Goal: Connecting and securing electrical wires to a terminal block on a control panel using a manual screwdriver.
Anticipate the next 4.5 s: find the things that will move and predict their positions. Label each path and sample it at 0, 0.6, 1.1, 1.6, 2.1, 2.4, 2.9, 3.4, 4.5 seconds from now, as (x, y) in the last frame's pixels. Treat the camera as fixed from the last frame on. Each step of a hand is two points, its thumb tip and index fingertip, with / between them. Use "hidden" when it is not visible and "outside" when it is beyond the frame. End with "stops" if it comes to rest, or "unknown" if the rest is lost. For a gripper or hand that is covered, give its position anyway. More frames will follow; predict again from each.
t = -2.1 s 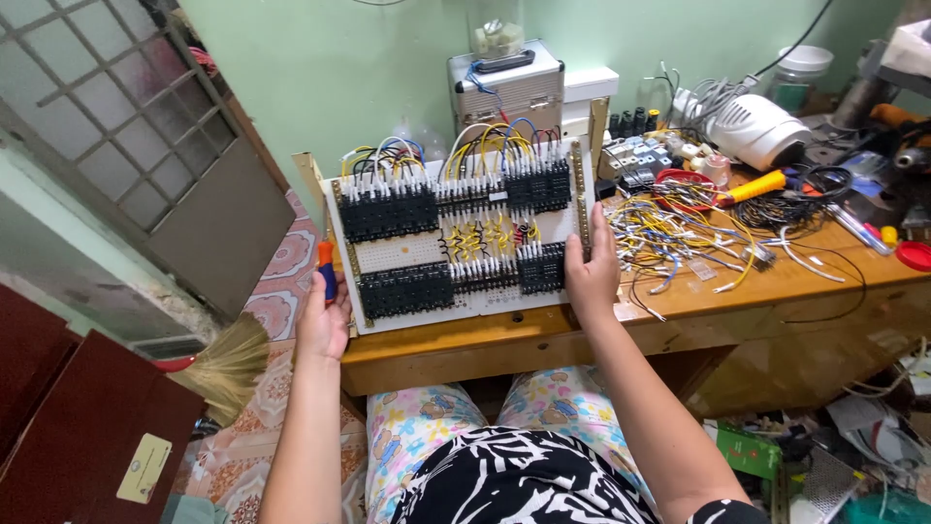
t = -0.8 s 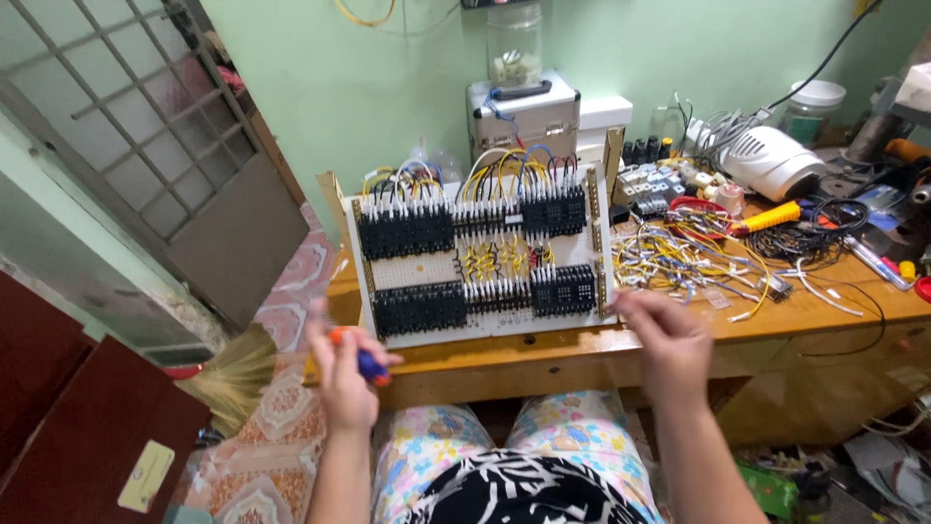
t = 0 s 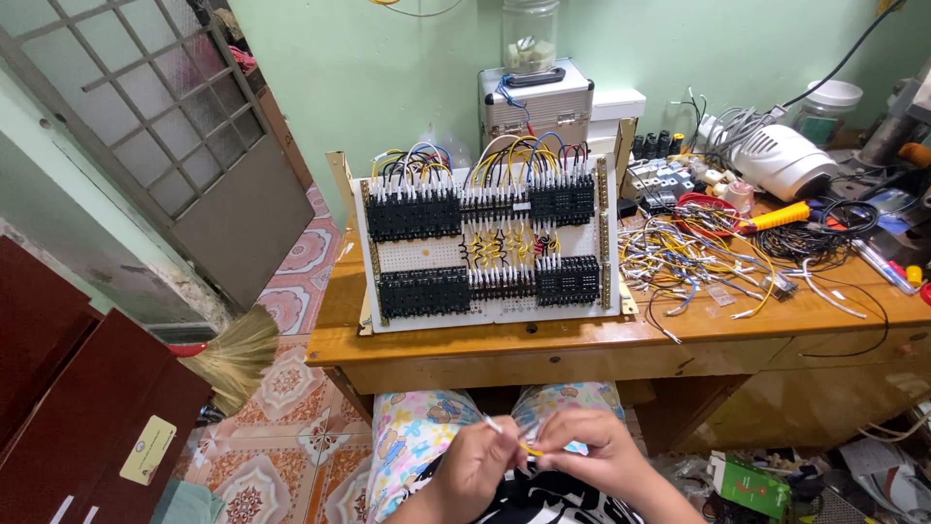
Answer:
orange and blue screwdriver: (407, 410) (449, 469) (467, 462) (488, 453) (513, 443) (517, 438) (510, 437) (507, 455) (516, 450)
short yellow wire with white ends: (528, 448) (547, 449) (545, 432) (547, 431) (541, 433) (541, 438) (540, 437) (537, 452) (550, 445)
left hand: (513, 432)/(522, 471) (560, 465)/(527, 472) (547, 422)/(556, 463) (546, 427)/(546, 426) (542, 428)/(534, 424) (541, 442)/(531, 434) (534, 439)/(524, 431) (540, 461)/(521, 448) (550, 445)/(536, 447)
right hand: (535, 465)/(537, 458) (552, 437)/(568, 443) (558, 449)/(561, 441) (557, 449)/(558, 444) (552, 448)/(549, 441) (550, 456)/(546, 446) (544, 449)/(544, 445) (552, 460)/(546, 433) (559, 455)/(554, 451)

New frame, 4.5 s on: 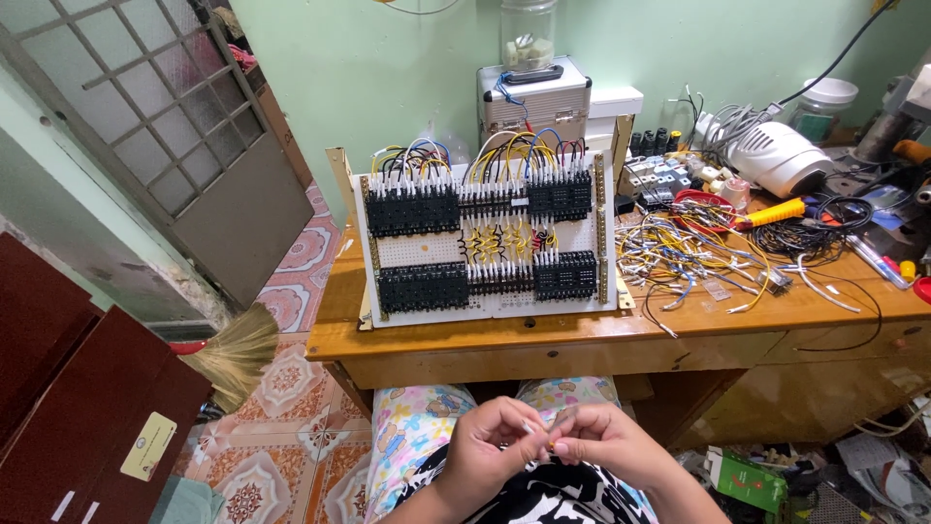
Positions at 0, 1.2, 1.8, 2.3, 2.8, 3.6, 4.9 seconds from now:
orange and blue screwdriver: (512, 442) hidden (515, 454) (520, 464) (520, 465) (512, 460) (515, 456)
short yellow wire with white ends: (545, 438) (534, 432) (539, 432) (556, 459) (548, 453) (541, 434) (543, 415)
left hand: (546, 438)/(531, 439) (533, 438)/(519, 437) (536, 424)/(514, 431) (557, 470)/(535, 467) (537, 460)/(532, 460) (538, 428)/(514, 434) (541, 427)/(529, 420)
right hand: (555, 449)/(550, 445) (545, 430)/(545, 424) (549, 445)/(544, 437) (566, 471)/(565, 463) (557, 438)/(561, 446) (551, 447)/(592, 474) (539, 428)/(536, 411)

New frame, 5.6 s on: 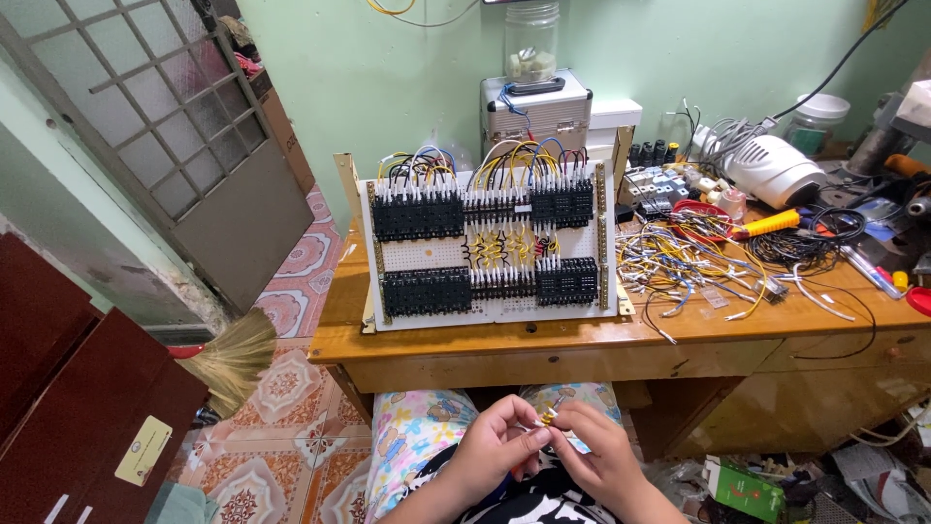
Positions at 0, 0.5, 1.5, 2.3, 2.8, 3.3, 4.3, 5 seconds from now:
orange and blue screwdriver: (515, 456) (520, 449) (507, 438) (504, 451) (501, 442) (497, 435) (497, 423) (502, 413)
short yellow wire with white ends: (547, 418) (552, 420) (542, 423) (547, 421) (550, 413) (560, 412) (546, 373) (558, 245)
left hand: (548, 432)/(533, 426) (553, 435)/(539, 436) (546, 436)/(544, 420) (541, 440)/(527, 448) (537, 437)/(518, 446) (539, 431)/(533, 436) (530, 414)/(530, 413) (531, 415)/(533, 404)
right hand: (552, 433)/(550, 427) (553, 430)/(554, 415) (551, 431)/(543, 444) (554, 419)/(548, 434) (558, 408)/(547, 415) (558, 422)/(553, 417) (546, 388)/(541, 388) (564, 256)/(565, 248)

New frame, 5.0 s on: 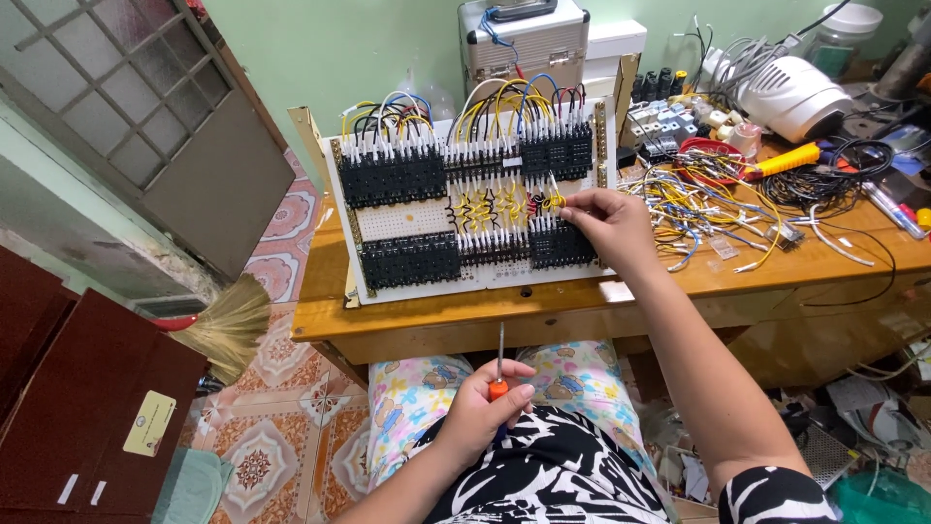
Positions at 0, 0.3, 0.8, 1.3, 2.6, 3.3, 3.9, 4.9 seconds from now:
orange and blue screwdriver: (499, 387) (517, 384) (527, 395) (515, 327) (586, 243) (580, 262) hidden (553, 257)
left hand: (530, 389)/(532, 376) (540, 394)/(545, 383) (528, 419)/(543, 361) (514, 342)/(511, 310) (632, 273)/(657, 252) (586, 286)/(613, 256) (588, 269)/(575, 245) (562, 275)/(540, 269)

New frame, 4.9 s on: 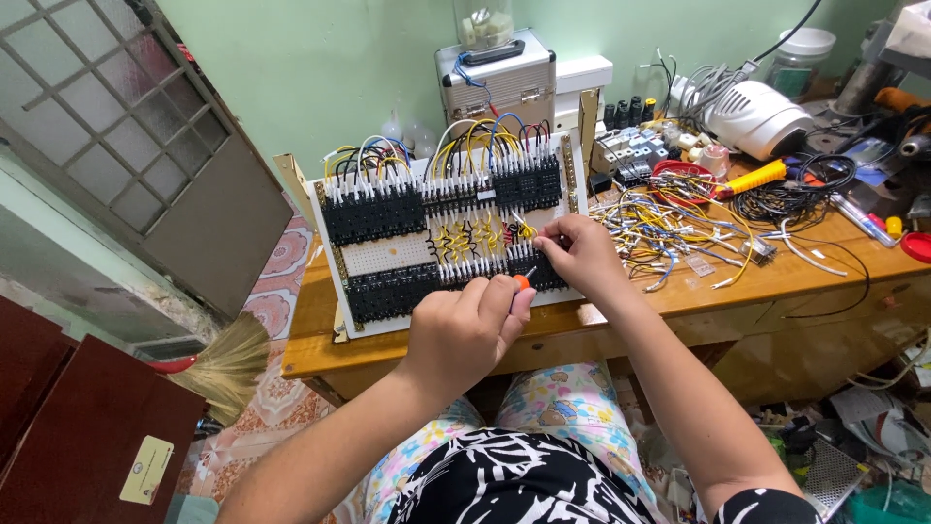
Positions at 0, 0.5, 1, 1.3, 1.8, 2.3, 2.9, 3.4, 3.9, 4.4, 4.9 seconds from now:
orange and blue screwdriver: (521, 282) (527, 279) (534, 278) (540, 275) (528, 300) (542, 306) (547, 300) (547, 290) (566, 299) (550, 288) (543, 284)
left hand: (529, 298)/(510, 293) (538, 291)/(519, 285) (550, 293)/(535, 291) (535, 306)/(559, 283) (550, 331)/(544, 310) (563, 332)/(564, 309) (569, 340)/(576, 321) (574, 314)/(586, 289) (577, 312)/(613, 276) (588, 315)/(581, 269) (572, 310)/(564, 253)

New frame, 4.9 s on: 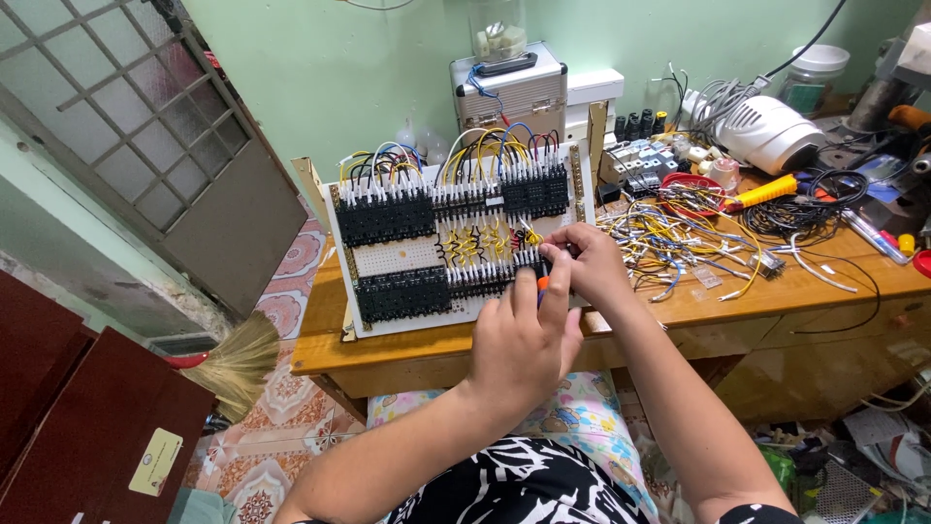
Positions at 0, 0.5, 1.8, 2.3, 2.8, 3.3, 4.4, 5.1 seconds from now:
orange and blue screwdriver: (544, 285) (550, 297) (504, 313) (515, 295) (526, 290) (526, 290) (535, 292) (542, 286)
left hand: (572, 312)/(565, 255) (552, 301)/(556, 253) (515, 326)/(502, 306) (524, 311)/(510, 297) (537, 308)/(523, 298) (539, 307)/(523, 296) (546, 324)/(535, 314) (548, 321)/(558, 303)

